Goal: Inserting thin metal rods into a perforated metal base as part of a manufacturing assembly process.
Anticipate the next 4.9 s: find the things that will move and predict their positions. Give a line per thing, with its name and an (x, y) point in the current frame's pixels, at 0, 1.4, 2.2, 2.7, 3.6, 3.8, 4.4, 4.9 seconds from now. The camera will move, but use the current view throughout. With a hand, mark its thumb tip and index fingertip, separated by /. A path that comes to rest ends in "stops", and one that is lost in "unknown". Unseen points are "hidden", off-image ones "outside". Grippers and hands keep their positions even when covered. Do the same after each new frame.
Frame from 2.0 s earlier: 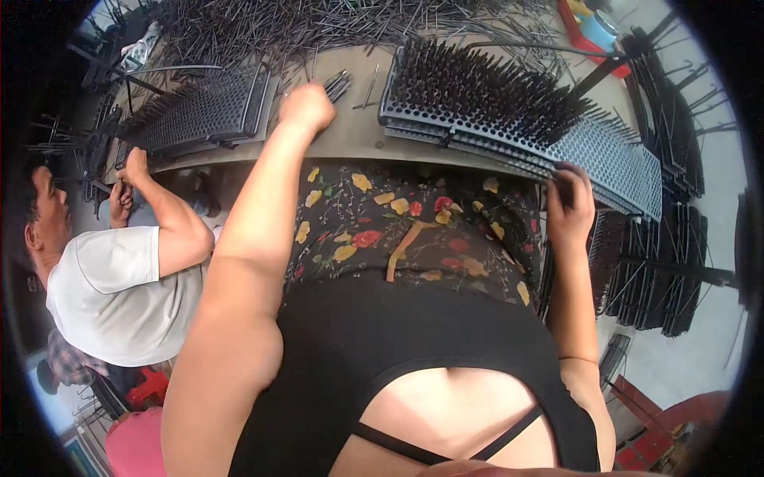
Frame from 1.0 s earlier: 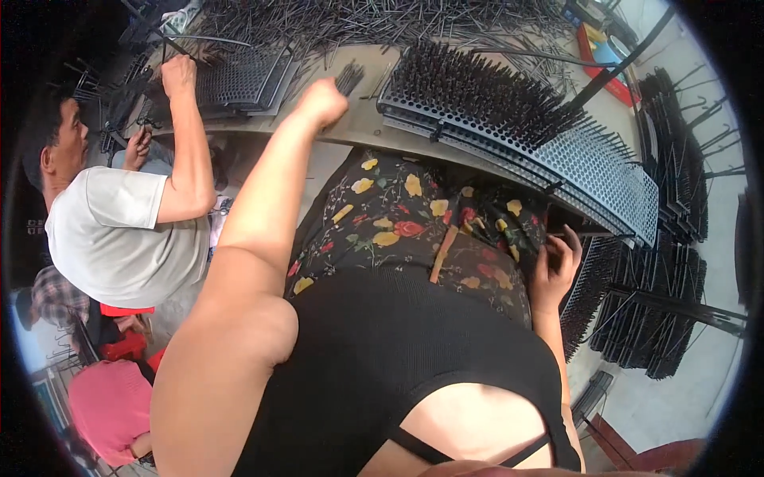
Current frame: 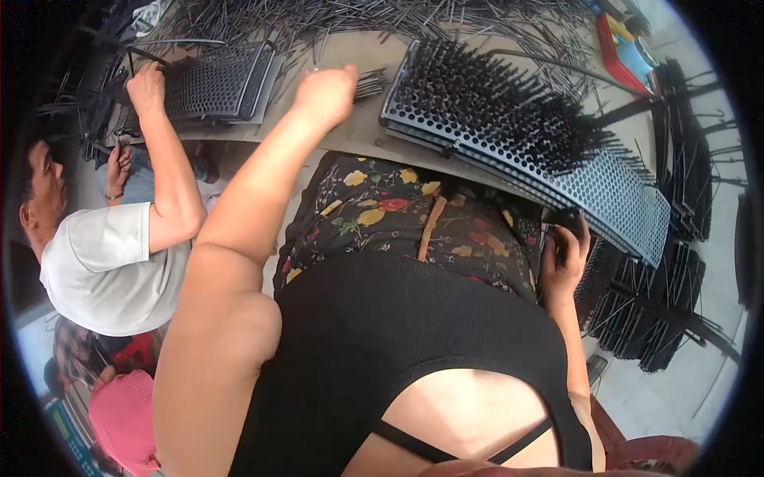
perforated metal base with handle: (537, 143) (537, 133) (536, 148) (535, 133) (510, 106) (510, 106) (510, 106) (478, 114)
bundle of thin metal rods: (365, 85) (341, 65) (322, 87) (319, 111) (356, 67) (502, 170) (487, 161) (466, 146)
left hand: (340, 89)/(343, 80) (358, 74)/(352, 69) (334, 80)/(339, 80) (329, 102)/(327, 100) (371, 66)/(365, 57) (504, 220)/(510, 192) (494, 204)/(501, 186) (479, 179)/(476, 170)
right hand: (554, 239)/(562, 226) (654, 236)/(671, 236) (676, 247)/(691, 265) (657, 220)/(661, 232) (612, 205)/(645, 197) (508, 163)/(540, 101) (540, 158)/(579, 131) (624, 211)/(628, 197)

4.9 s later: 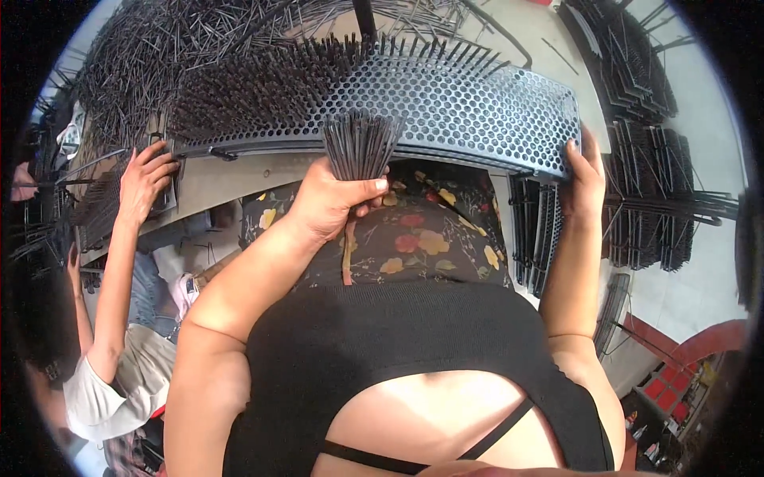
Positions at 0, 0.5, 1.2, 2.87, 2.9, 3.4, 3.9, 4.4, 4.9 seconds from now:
bundle of thin metal rods: (359, 153) (365, 148) (347, 146) stops
left hand: (385, 182)/(382, 171) (394, 182)/(393, 168) (373, 174)/(374, 168) (376, 169)/(380, 154) (375, 169)/(380, 154) (376, 169)/(382, 156) (368, 168)/(371, 164) stops
right hand: (572, 140)/(573, 120) (445, 136)/(459, 88) (430, 64)/(434, 49) (378, 140)/(383, 109) (379, 138)/(383, 109) (389, 136)/(390, 113) (496, 40)/(504, 36) (489, 39)/(494, 29) (487, 39)/(491, 30)

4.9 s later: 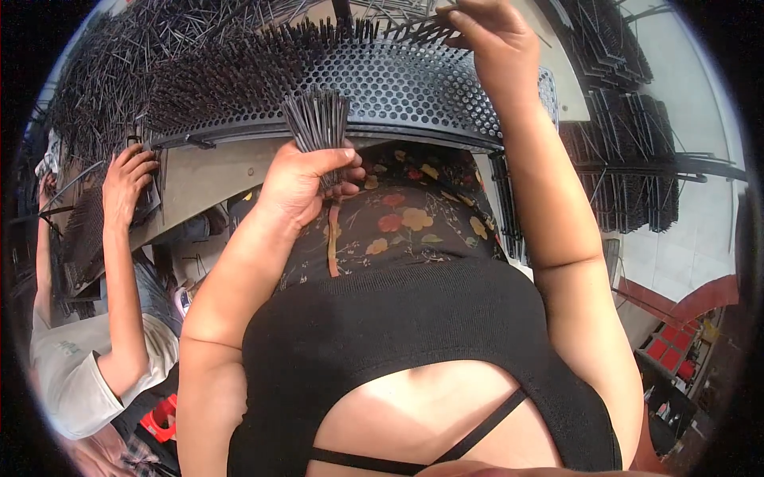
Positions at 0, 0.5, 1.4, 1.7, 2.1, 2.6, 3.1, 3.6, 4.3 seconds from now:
bundle of thin metal rods: (320, 129) (318, 127) (320, 127) (320, 127) (320, 129) (320, 128) (319, 127) (320, 133) (339, 130)
left hand: (347, 151)/(348, 149) (346, 150)/(348, 149) (347, 149)/(348, 147) (348, 149)/(347, 146) (347, 152)/(345, 146) (346, 150)/(346, 147) (346, 148)/(347, 148) (346, 152)/(352, 151) (366, 152)/(368, 151)
right hand: (453, 14)/(456, 5) (444, 14)/(449, 6) (429, 6)/outside (426, 8)/(430, 1) (390, 8)/outside (403, 14)/(401, 3) (413, 24)/(409, 10) (398, 44)/(394, 17) (470, 39)/(471, 27)

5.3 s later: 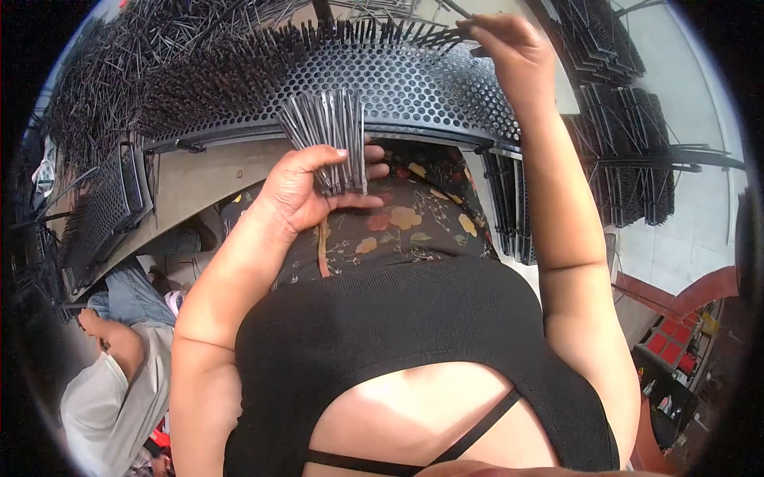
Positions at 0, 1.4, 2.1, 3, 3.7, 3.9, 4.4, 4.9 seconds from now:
bundle of thin metal rods: (331, 137) (341, 138) (324, 133) (323, 133) (301, 133) (301, 133) (302, 131) (296, 131)
left hand: (343, 143)/(368, 142) (368, 158)/(374, 146) (348, 154)/(353, 153) (347, 156)/(351, 151) (328, 151)/(334, 150) (325, 149)/(332, 150) (328, 146)/(336, 148) (330, 146)/(333, 137)
right hand: (477, 29)/(474, 19) (385, 119)/(388, 100) (504, 32)/(509, 26) (455, 25)/(458, 11) (402, 3)/outside outside (319, 19)/(322, 6) (329, 112)/(332, 93)

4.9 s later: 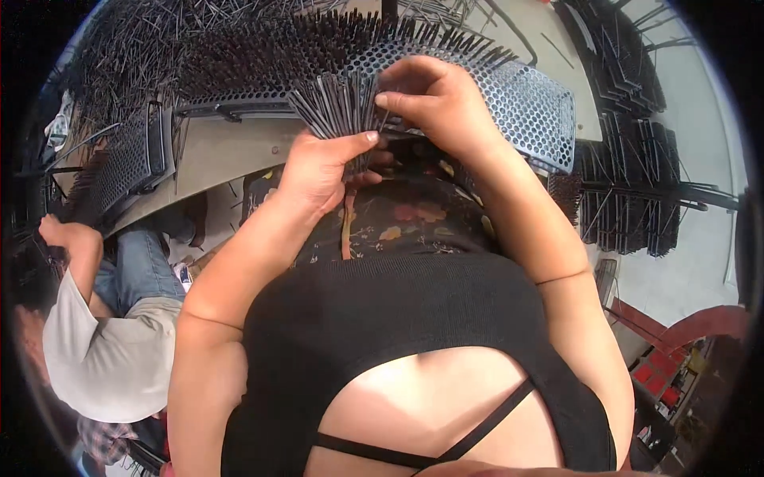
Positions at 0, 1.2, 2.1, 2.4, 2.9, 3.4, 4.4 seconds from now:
bundle of thin metal rods: (340, 114) (341, 111) (341, 112) (346, 118) (345, 114) (347, 115) (360, 118)
left hand: (372, 134)/(376, 127) (367, 130)/(370, 135) (369, 133)/(371, 139) (372, 137)/(373, 140) (372, 134)/(374, 138) (378, 137)/(379, 135) (382, 139)/(387, 140)
right hand: (378, 102)/(382, 84) (435, 22)/(442, 13) (423, 49)/(423, 42) (422, 35)/(428, 24) (408, 15)/(410, 6) (390, 87)/(396, 66) (480, 39)/(484, 32)

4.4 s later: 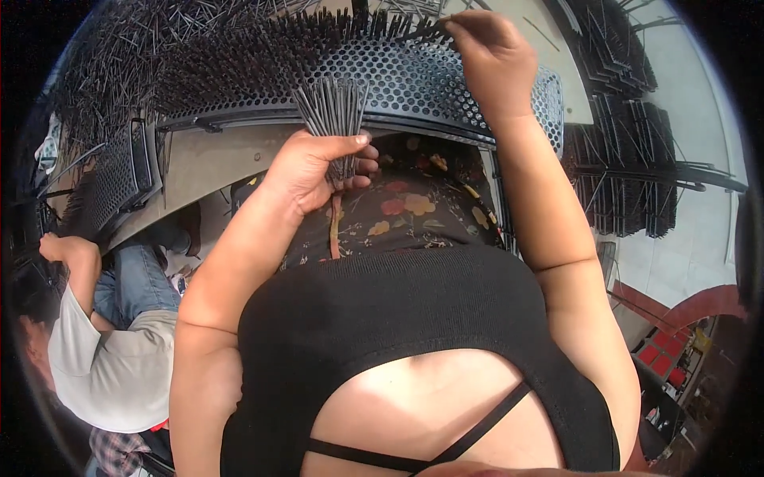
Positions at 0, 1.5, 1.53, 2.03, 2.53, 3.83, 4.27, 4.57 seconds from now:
left hand: (359, 137)/(366, 138) (359, 139)/(369, 138) (359, 139)/(368, 138) (366, 138)/(369, 132) (362, 141)/(369, 139) (362, 139)/(369, 139) (375, 139)/(379, 127) (384, 141)/(386, 129)
right hand: (453, 24)/(458, 17) (411, 12)/(412, 1) (413, 11)/outside (392, 92)/(391, 71) (486, 23)/(494, 18) (436, 19)/(437, 8) (388, 102)/(391, 79) (393, 104)/(396, 82)

